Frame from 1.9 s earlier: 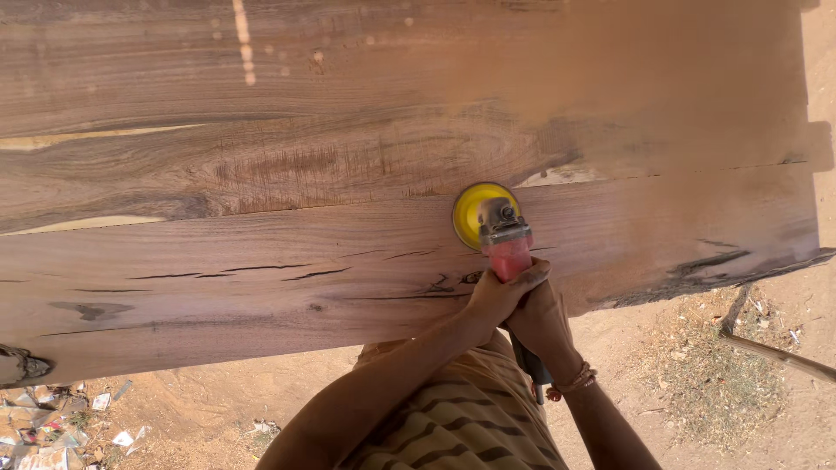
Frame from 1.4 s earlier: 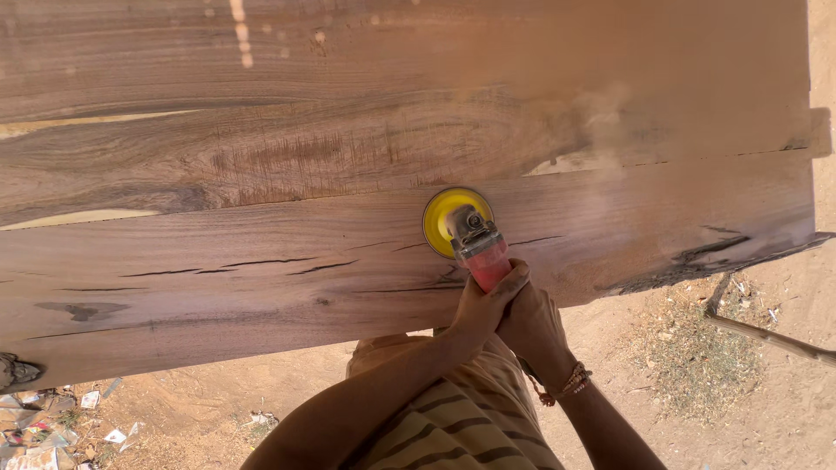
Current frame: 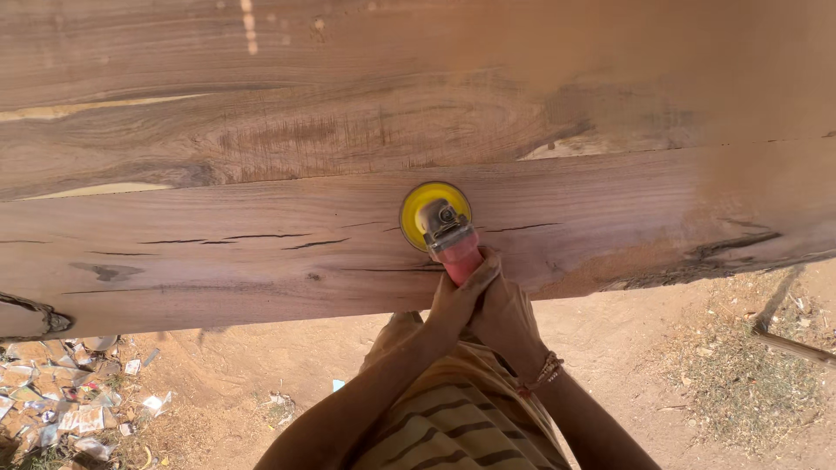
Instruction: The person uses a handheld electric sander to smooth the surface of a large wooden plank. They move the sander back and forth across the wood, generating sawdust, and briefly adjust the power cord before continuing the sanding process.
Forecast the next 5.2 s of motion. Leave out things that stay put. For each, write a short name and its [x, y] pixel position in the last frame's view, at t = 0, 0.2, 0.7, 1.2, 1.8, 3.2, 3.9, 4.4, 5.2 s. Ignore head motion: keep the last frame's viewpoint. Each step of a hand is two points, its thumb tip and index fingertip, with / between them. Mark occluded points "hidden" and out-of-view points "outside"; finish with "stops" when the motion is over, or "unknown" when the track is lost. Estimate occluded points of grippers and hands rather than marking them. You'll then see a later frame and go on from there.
red electric sander with yellow disc: [455, 247] [352, 254] [517, 238] [674, 234] [706, 213] [265, 178] [186, 174] [279, 172] [235, 173]
left hand: [492, 262]/[493, 262] [398, 260]/[410, 263] [552, 263]/[547, 274] [454, 203]/[420, 148] [333, 184]/[290, 139] [274, 256]/[320, 257] [188, 195]/[235, 201] [276, 193]/[313, 202] [240, 207]/[276, 207]
right hand: [463, 291]/[481, 260] [393, 294]/[405, 277] [505, 289]/[529, 270] [628, 271]/[656, 263] [655, 251]/[689, 237] [290, 224]/[299, 189] [203, 210]/[217, 184] [293, 207]/[310, 186] [246, 253]/[257, 194]

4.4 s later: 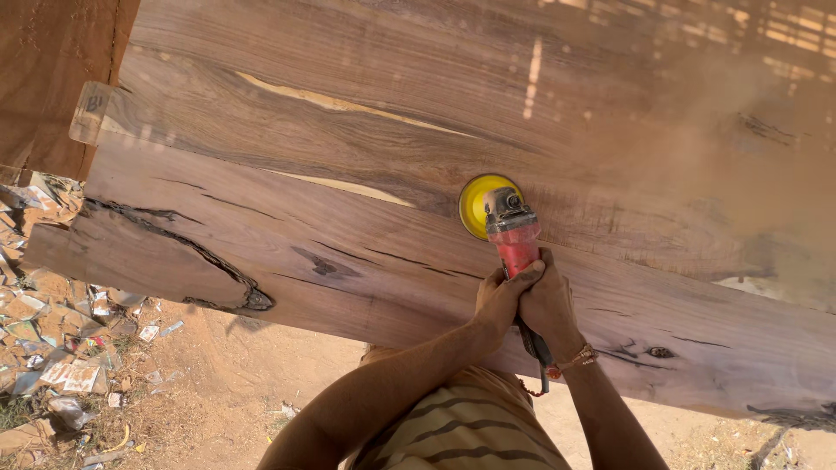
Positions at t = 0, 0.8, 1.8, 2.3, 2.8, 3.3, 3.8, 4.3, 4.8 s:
red electric sander with yellow disc: [515, 238] [497, 233] [527, 227] [594, 233] [460, 213] [524, 217] [565, 227] [621, 242] [508, 194]
left hand: [537, 264]/[533, 271] [520, 272]/[510, 269] [563, 256]/[542, 264] [630, 270]/[602, 274] [503, 236]/[492, 243] [556, 246]/[539, 251] [600, 260]/[575, 267] [650, 281]/[613, 282] [538, 225]/[519, 232]
right hand: [515, 271]/[530, 255] [482, 305]/[506, 256] [510, 280]/[532, 250] [570, 284]/[587, 269] [462, 274]/[479, 250] [506, 275]/[526, 256] [545, 281]/[563, 265] [586, 287]/[602, 276] [485, 251]/[502, 232]

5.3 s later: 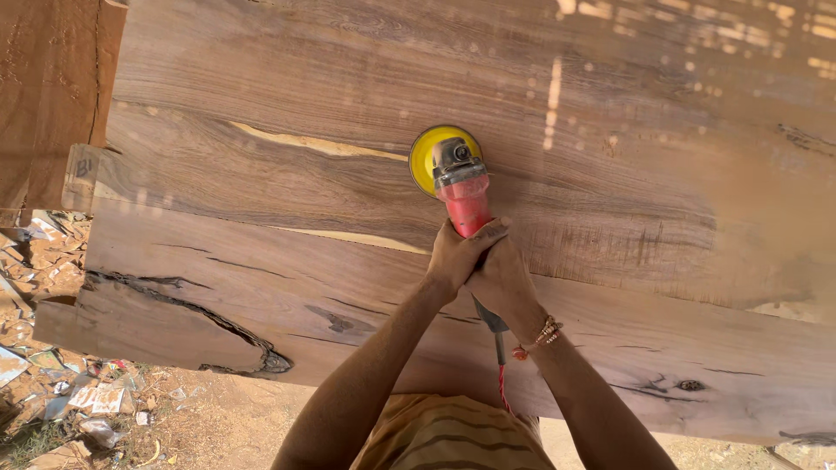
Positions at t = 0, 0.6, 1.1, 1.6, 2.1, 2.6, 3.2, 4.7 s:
red electric sander with yellow disc: [464, 195] [621, 239] [696, 251] [482, 242] [580, 265] [632, 267] [716, 271] [693, 259]
left hand: [501, 222]/[487, 225] [665, 280]/[634, 282] [727, 302]/[678, 295] [531, 270]/[520, 269] [624, 300]/[592, 297] [681, 307]/[639, 298] [762, 320]/[713, 314] [736, 303]/[693, 299]
right hand: [458, 264]/[471, 238] [597, 296]/[613, 280] [648, 300]/[661, 293] [492, 308]/[507, 280] [568, 325]/[583, 302] [615, 324]/[629, 306] [682, 322]/[695, 313] [661, 312]/[679, 299]

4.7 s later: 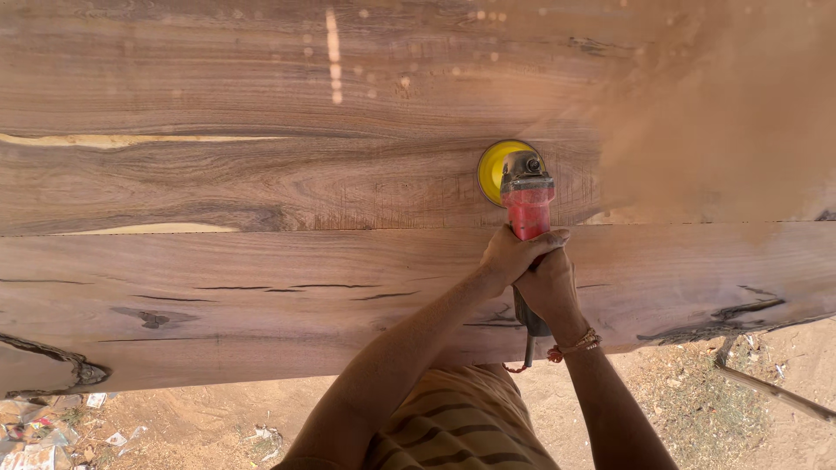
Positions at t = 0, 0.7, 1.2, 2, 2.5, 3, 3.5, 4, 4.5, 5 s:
red electric sander with yellow disc: [528, 204] [505, 204] [506, 185] [587, 196] [637, 224] [553, 205] [484, 210] [481, 258] [575, 256] [643, 253]
left hand: [561, 237]/[540, 242] [536, 240]/[514, 242] [542, 214]/[528, 221] [623, 231]/[594, 241] [657, 266]/[612, 256] [579, 248]/[551, 251] [514, 252]/[496, 256] [523, 288]/[511, 297] [620, 293]/[604, 300] [679, 297]/[649, 299]
right hand: [509, 261]/[528, 246] [485, 265]/[503, 245] [495, 248]/[512, 229] [567, 250]/[586, 237] [597, 265]/[608, 256] [521, 263]/[541, 252] [456, 281]/[474, 262] [488, 319]/[504, 304] [569, 314]/[582, 308] [613, 309]/[630, 305]

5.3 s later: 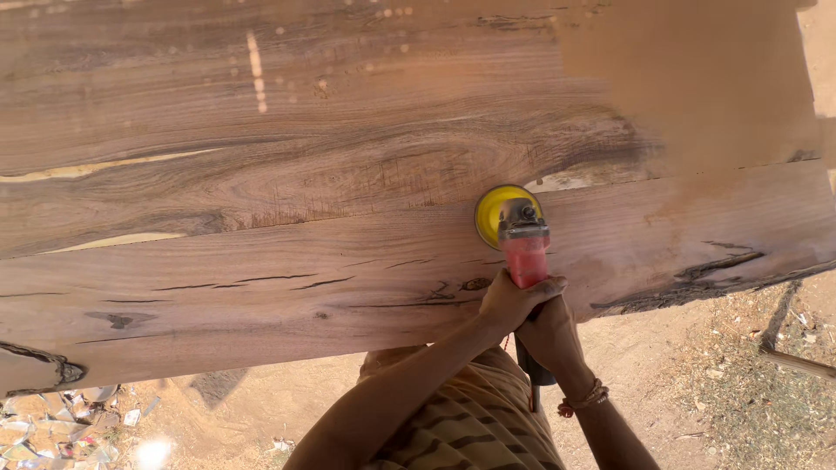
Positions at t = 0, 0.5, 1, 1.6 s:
red electric sander with yellow disc: [524, 248] [436, 234] [526, 224] [643, 232]
left hand: [556, 283]/[546, 283] [472, 253]/[469, 264] [564, 250]/[558, 258] [669, 272]/[635, 273]
right hand: [508, 308]/[525, 285] [451, 290]/[464, 277] [528, 280]/[544, 275] [609, 282]/[621, 281]

